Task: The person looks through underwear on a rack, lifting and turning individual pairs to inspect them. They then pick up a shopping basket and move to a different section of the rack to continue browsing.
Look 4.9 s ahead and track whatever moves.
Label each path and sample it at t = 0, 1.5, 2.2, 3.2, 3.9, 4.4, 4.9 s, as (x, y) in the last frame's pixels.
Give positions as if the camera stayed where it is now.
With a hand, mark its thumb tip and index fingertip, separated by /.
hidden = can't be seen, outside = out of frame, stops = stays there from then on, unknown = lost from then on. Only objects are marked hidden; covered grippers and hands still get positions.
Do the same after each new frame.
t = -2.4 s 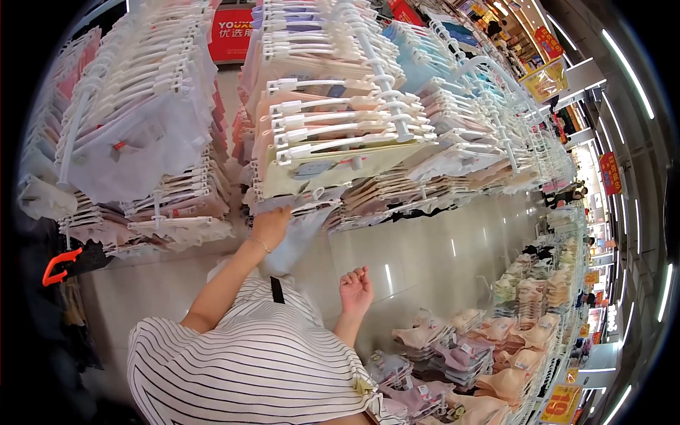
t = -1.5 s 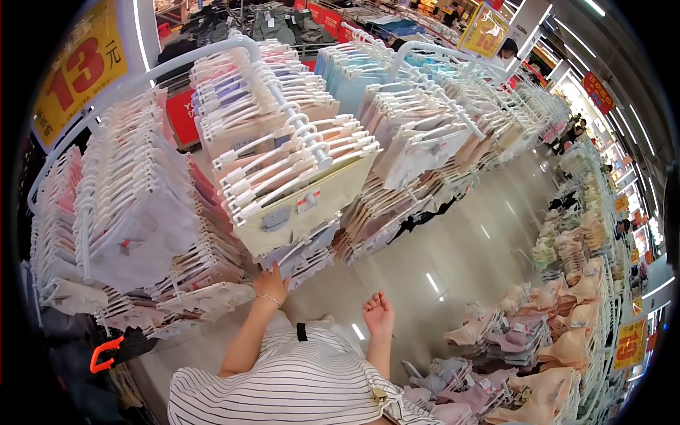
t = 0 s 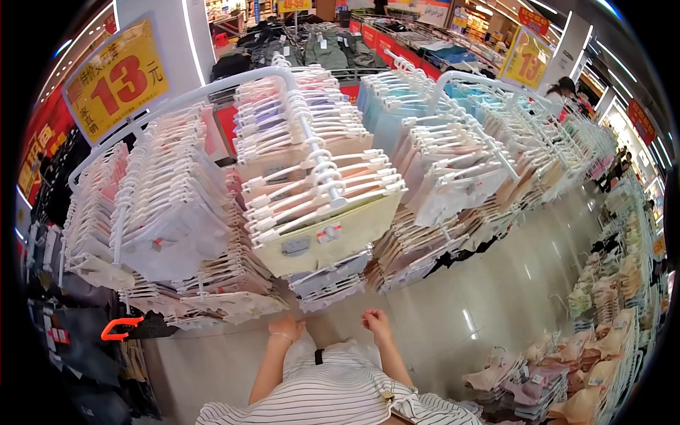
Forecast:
black shopping basket with orange handle: (147, 326) (147, 326) (147, 326) (129, 297) (130, 262) (137, 239) (150, 219)
left hand: (304, 323)/(291, 313) (217, 409)/(219, 414) (150, 392)/(150, 393) (106, 326)/(107, 325) (95, 286)/(96, 284) (95, 254)/(95, 251) (105, 224)/(105, 222)
right hand: (365, 314)/(366, 311) (227, 357)/(232, 351) (152, 374)/(145, 364) (95, 321)/(98, 318) (93, 287)/(99, 287) (94, 255)/(98, 256) (102, 225)/(105, 224)

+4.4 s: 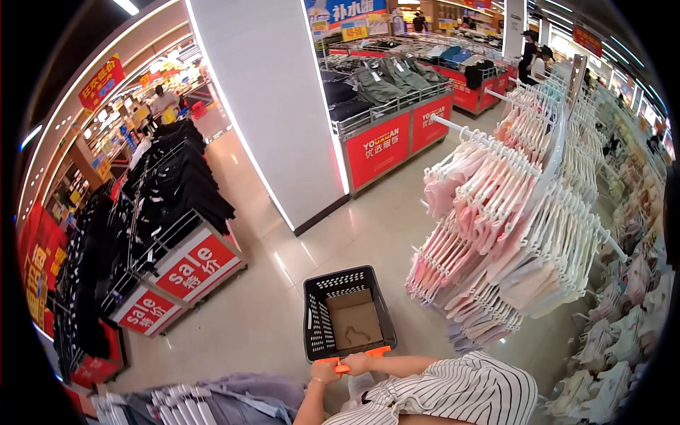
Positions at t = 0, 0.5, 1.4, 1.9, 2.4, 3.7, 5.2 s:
black shopping basket with orange handle: (347, 313) (353, 280) (382, 230) (397, 198) (410, 179) (432, 147) (434, 131)
pale pink underwear with purple cartoon character: hidden hidden hidden (482, 195) (482, 195) (482, 195) (453, 180)
left hand: (344, 369)/(337, 366) (323, 316)/(319, 312) (348, 236)/(346, 233) (373, 196)/(371, 193) (390, 174)/(386, 170) (415, 141)/(415, 138) (422, 136)/(421, 134)
right hand: (345, 372)/(348, 368) (325, 319)/(327, 314) (350, 238)/(353, 234) (376, 198)/(381, 196) (391, 176)/(396, 175) (465, 157)/(473, 155) (450, 157)/(453, 159)

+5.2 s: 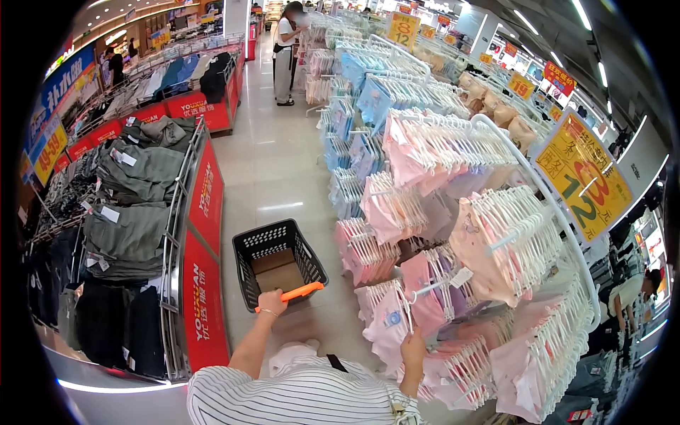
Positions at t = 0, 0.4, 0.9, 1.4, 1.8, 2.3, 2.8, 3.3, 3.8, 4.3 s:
black shopping basket with orange handle: (277, 265) (277, 267) (279, 267) (282, 268) (296, 274) stops
pale pink underwear with purple cartoon character: (391, 323) (392, 324) (390, 323) (398, 320) (366, 315) (380, 306) (364, 315) (350, 332) (350, 316) (346, 327)
left hand: (285, 300)/(280, 298) (286, 301)/(281, 299) (287, 301)/(282, 298) (296, 302)/(287, 294) (337, 301)/(343, 291) (337, 304)/(352, 288) (332, 315)/(360, 297) (322, 312)/(344, 296) (334, 308)/(353, 294) (344, 308)/(355, 294)
right hand: (409, 335)/(414, 331) (408, 334)/(413, 328) (412, 333)/(415, 327) (422, 329)/(424, 326) (427, 334)/(425, 327) (445, 334)/(441, 326) (408, 326)/(430, 304) (407, 331)/(399, 314) (407, 328)/(417, 314) (389, 336)/(381, 332)

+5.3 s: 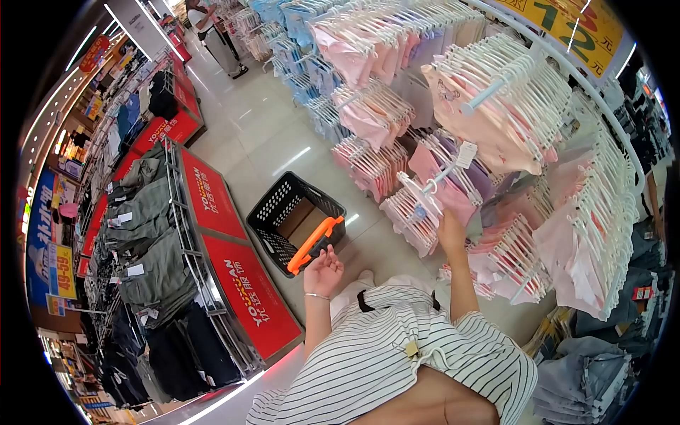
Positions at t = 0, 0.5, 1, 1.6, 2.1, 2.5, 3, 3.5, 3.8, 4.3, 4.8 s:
pale pink underwear with purple cartoon character: (418, 216) (433, 198) (442, 218) stops
peach underwear with cartoon girl print: (472, 122) (472, 122) (471, 120) (450, 128) (400, 193) (364, 216) (367, 220) (425, 171) (468, 138) (480, 121) (471, 121)
left hand: (324, 256)/(322, 251) (323, 262)/(321, 258) (320, 264)/(318, 260) (317, 266)/(315, 263) (315, 250)/(329, 240) (307, 257)/(320, 225) (319, 255)/(319, 239) (308, 245)/(323, 246) (317, 245)/(338, 245) (336, 249)/(353, 247) (346, 249)/(361, 249)
right hand: (441, 217)/(444, 216) (449, 199)/(452, 192) (527, 149)/(537, 139) (507, 163)/(503, 159) (516, 200)/(507, 201) (475, 200)/(465, 204) (479, 202)/(468, 205) (513, 198)/(503, 196) (524, 174)/(519, 169) (525, 147)/(526, 141) (487, 189)/(494, 179)

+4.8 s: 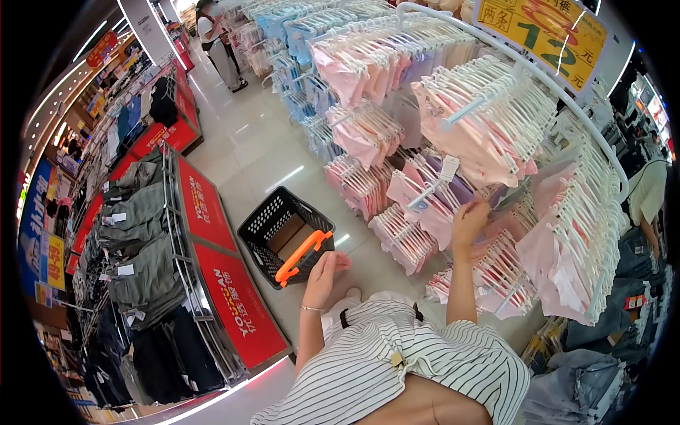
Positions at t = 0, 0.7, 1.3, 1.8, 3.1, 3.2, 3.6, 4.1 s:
pale pink underwear with purple cartoon character: (420, 206) (420, 212) (416, 215) (392, 197) (392, 197) (392, 197) (392, 197) hidden
bright pink underwear with purple cartoon character: hidden hidden (435, 211) (456, 274) (383, 248) (383, 250) (422, 247) (416, 222)
left hand: (332, 255)/(346, 256) (329, 258)/(343, 260) (328, 259)/(341, 261) (343, 260)/(352, 263) (340, 267)/(340, 262) (338, 267)/(337, 265) (342, 284)/(336, 280) (341, 286)/(334, 280)
right hand: (470, 203)/(476, 193) (445, 215)/(455, 206) (436, 224)/(437, 218) (471, 260)/(474, 253) (444, 235)/(440, 235) (442, 236)/(438, 234) (446, 234)/(446, 235) (436, 225)/(437, 223)

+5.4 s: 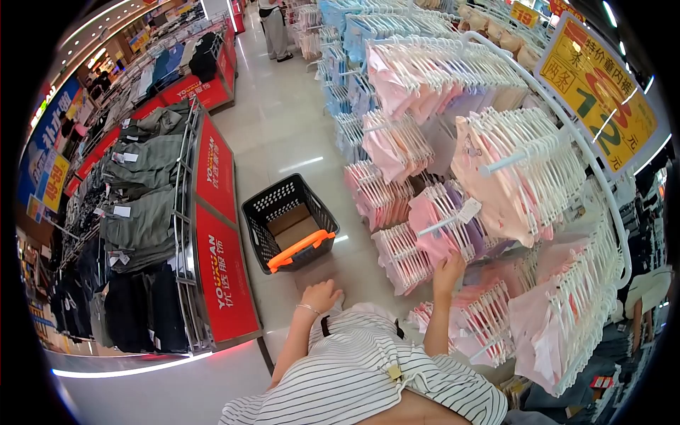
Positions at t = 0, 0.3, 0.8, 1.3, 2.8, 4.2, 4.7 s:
black shopping basket with orange handle: (289, 222) (289, 222) (281, 207) (278, 195) (291, 141) stops
pale pink underwear with colorful cartoon print: (382, 149) (382, 149) (382, 149) (379, 149) (342, 168) (338, 171) (381, 158)
left hand: (339, 292)/(330, 289) (343, 291)/(335, 290) (325, 231)/(323, 221) (317, 221)/(309, 223) (299, 182)/(296, 187) (308, 155)/(309, 156) (311, 163)/(313, 163)
right hand: (447, 260)/(452, 250) (424, 246)/(429, 236) (394, 246)/(398, 239) (380, 162)/(388, 153) (372, 147)/(371, 145) (375, 146)/(376, 146) (389, 148)/(392, 148)

